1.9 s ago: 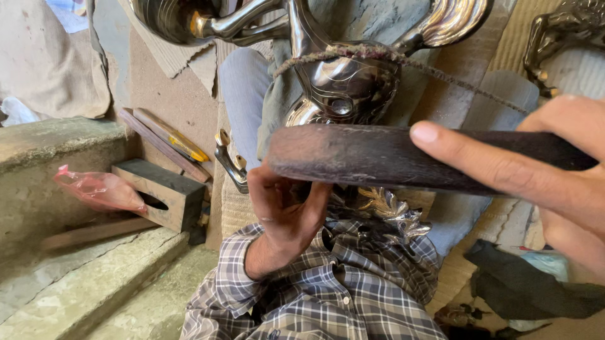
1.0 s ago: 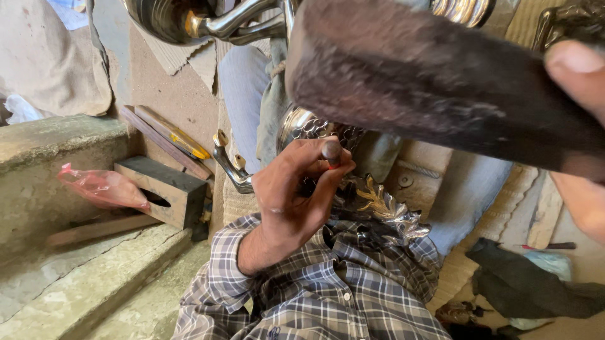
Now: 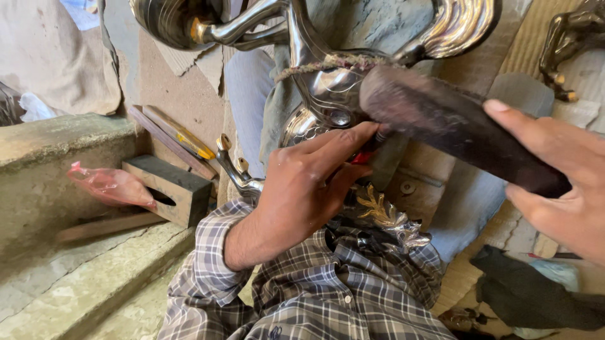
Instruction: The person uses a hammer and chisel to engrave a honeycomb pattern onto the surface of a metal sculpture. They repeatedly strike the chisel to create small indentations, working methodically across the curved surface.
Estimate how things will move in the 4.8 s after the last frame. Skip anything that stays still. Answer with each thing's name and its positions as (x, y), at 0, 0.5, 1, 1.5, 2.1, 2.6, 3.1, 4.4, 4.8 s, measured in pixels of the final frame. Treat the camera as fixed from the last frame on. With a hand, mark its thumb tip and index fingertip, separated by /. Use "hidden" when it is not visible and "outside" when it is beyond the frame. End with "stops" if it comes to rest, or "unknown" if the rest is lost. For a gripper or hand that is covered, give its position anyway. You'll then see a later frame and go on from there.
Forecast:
dark wooden mallet: (463, 130) (537, 132) (490, 172) (517, 189) (567, 237) (571, 217) (585, 169) (592, 159) (586, 246)
small red-banded chisel: (367, 151) (390, 160) (398, 170) (393, 188) hidden hidden (355, 143) (393, 161) (392, 171)
left hand: (367, 169)/(381, 122) (374, 179)/(402, 136) (380, 187)/(411, 154) (367, 199)/(409, 185) outside (241, 315)/(250, 313) (360, 159)/(359, 116) (379, 176)/(410, 143) (379, 177)/(414, 156)
right hand: (505, 187)/(499, 104) (488, 205)/(520, 156) (490, 215)/(524, 168) (479, 224)/(527, 194) (497, 209)/outside (486, 205)/(562, 199) (485, 207)/(530, 196) (523, 216)/(542, 200) (530, 231)/(551, 227)

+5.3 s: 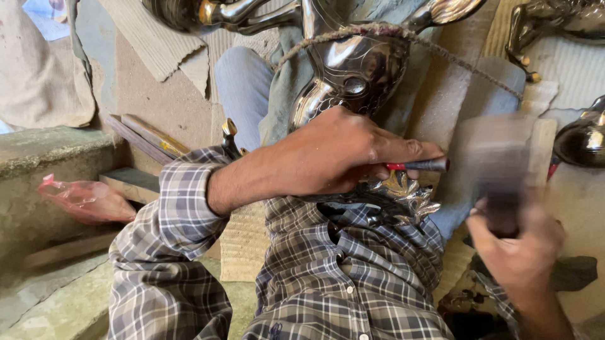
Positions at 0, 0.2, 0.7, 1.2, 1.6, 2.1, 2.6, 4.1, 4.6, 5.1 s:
dark wooden mallet: (499, 179) (512, 165) (511, 142) (550, 114) (524, 132) (594, 205) outside (597, 211) outside outside
small red-banded chisel: (408, 166) (387, 131) (389, 140) (373, 137) (359, 136) (323, 93) (401, 137) (430, 174) (389, 139) (366, 122)
left hand: (385, 169)/(436, 150) (380, 147)/(407, 109) (368, 146)/(401, 117) (362, 145)/(377, 112) (363, 142)/(365, 110) (332, 118)/(326, 67) (402, 159)/(432, 115) (410, 178)/(469, 162) (384, 144)/(401, 111) (367, 144)/(360, 92)
right hand: (475, 212)/(517, 175) (477, 203)/(530, 163) (510, 194)/(544, 150) (541, 187)/(544, 129) (539, 189)/(568, 126) (512, 196)/(597, 191) (534, 235)/outside (552, 239)/outside outside outside

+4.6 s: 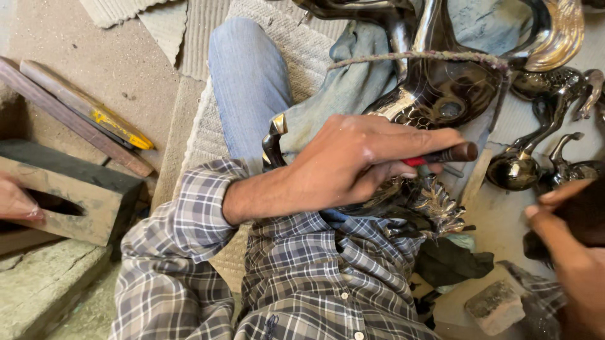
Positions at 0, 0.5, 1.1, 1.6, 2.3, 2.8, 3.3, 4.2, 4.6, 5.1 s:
dark wooden mallet: (577, 217) (564, 81) (491, 107) (520, 93) outside (535, 69) (474, 113) (475, 91) (473, 73) (588, 41)
small red-banded chisel: (427, 159) (409, 139) (373, 143) (407, 147) (415, 157) (381, 139) (363, 143) (364, 138) (370, 141) (394, 141)
left hand: (410, 161)/(458, 137) (397, 159)/(417, 111) (384, 157)/(374, 116) (406, 162)/(421, 120) (402, 169)/(436, 141) (384, 149)/(382, 112) (376, 148)/(363, 118) (381, 148)/(359, 123) (385, 150)/(368, 124) (394, 152)/(396, 118)
right hand: (529, 227)/(541, 219) (547, 159)/(558, 144) (541, 127)/(554, 119) (553, 133)/(568, 133) (566, 170)/(583, 181) (524, 133)/(541, 137) (525, 132)/(540, 128) (527, 128)/(536, 112) (530, 134)/(537, 113) (544, 153)/(548, 124)

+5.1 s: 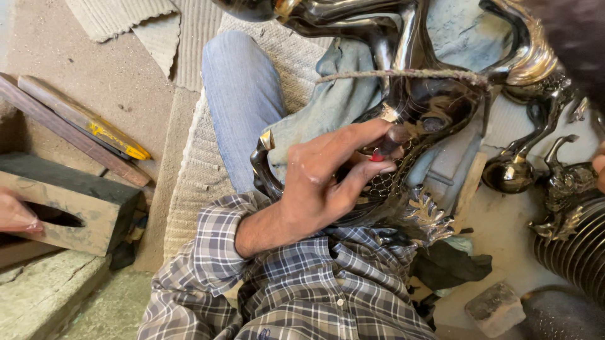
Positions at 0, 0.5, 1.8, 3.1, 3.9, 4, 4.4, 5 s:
dark wooden mallet: (577, 47) (584, 69) (569, 240) (488, 230) (562, 164) (561, 194) (577, 104) (454, 95)
small red-banded chisel: (383, 151) (391, 155) (418, 181) (422, 198) (399, 156) (396, 155) (366, 148) (346, 140)
left hand: (384, 162)/(384, 129) (386, 168)/(393, 134) (376, 161)/(440, 169) (391, 183)/(460, 201) (373, 160)/(417, 137) (376, 159)/(410, 134) (370, 155)/(373, 122) (365, 152)/(337, 127)
right hand: (536, 157)/(540, 129) (542, 179)/(543, 146) (519, 236)/(528, 236) (489, 237)/(513, 233) (506, 219)/(512, 209) (510, 208)/(517, 199) (512, 173)/(519, 162) (505, 143)/(510, 131)

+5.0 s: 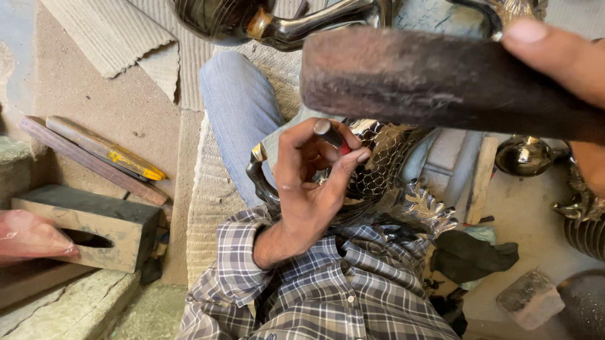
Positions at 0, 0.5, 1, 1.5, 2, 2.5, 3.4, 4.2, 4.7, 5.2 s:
dark wooden mallet: (454, 83) (454, 111) (479, 115) (546, 190) hidden hidden hidden hidden hidden hidden
small red-banded chisel: (339, 144) (358, 147) (376, 152) (259, 154) (378, 225) (430, 200) (431, 190) (440, 191) stops
shiny metal horse sculpture: (392, 137) (392, 137) (392, 137) (392, 137) (392, 137) (392, 137) (417, 118) stops
left hand: (360, 154)/(329, 132) (371, 153)/(360, 122) (380, 160)/(386, 125) (275, 154)/(251, 134) (367, 229)/(389, 221) (310, 179)/(301, 165) (302, 155)/(302, 150) (313, 156)/(312, 152) stops
right hand: (513, 126)/(517, 113) (513, 137)/(516, 125) (534, 153)/(537, 142) (492, 186)/(511, 175) (479, 236)/(488, 214) (405, 200)/(416, 181) (395, 170)/(403, 171) (401, 169)/(408, 171) (395, 175)/(401, 176) (396, 180)/(404, 182)

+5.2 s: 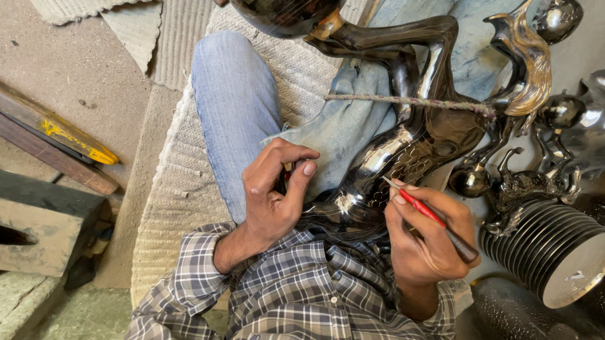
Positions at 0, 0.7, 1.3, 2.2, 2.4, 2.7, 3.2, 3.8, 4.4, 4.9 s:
dark wooden mallet: hidden hidden hidden hidden hidden hidden hidden hidden (551, 217) (560, 207)
small red-banded chisel: (428, 214) (420, 225) (414, 231) (410, 232) (409, 226) (435, 226) (342, 175) (347, 145) (350, 152) (362, 161)
left hand: (312, 162)/(312, 159) (313, 162)/(312, 158) (312, 161)/(312, 158) (309, 160)/(309, 157) (309, 157)/(308, 152) (345, 209)/(346, 189) (335, 176)/(340, 160) (353, 166)/(347, 122) (359, 171)/(348, 126) (364, 180)/(360, 132)
right hand: (387, 195)/(398, 198) (378, 203)/(387, 209) (374, 211)/(383, 218) (368, 218)/(380, 222) (373, 213)/(383, 217) (392, 231)/(427, 223) (446, 229)/(512, 221) (404, 231)/(409, 218) (504, 224)/(516, 223) (519, 178)/(531, 173)

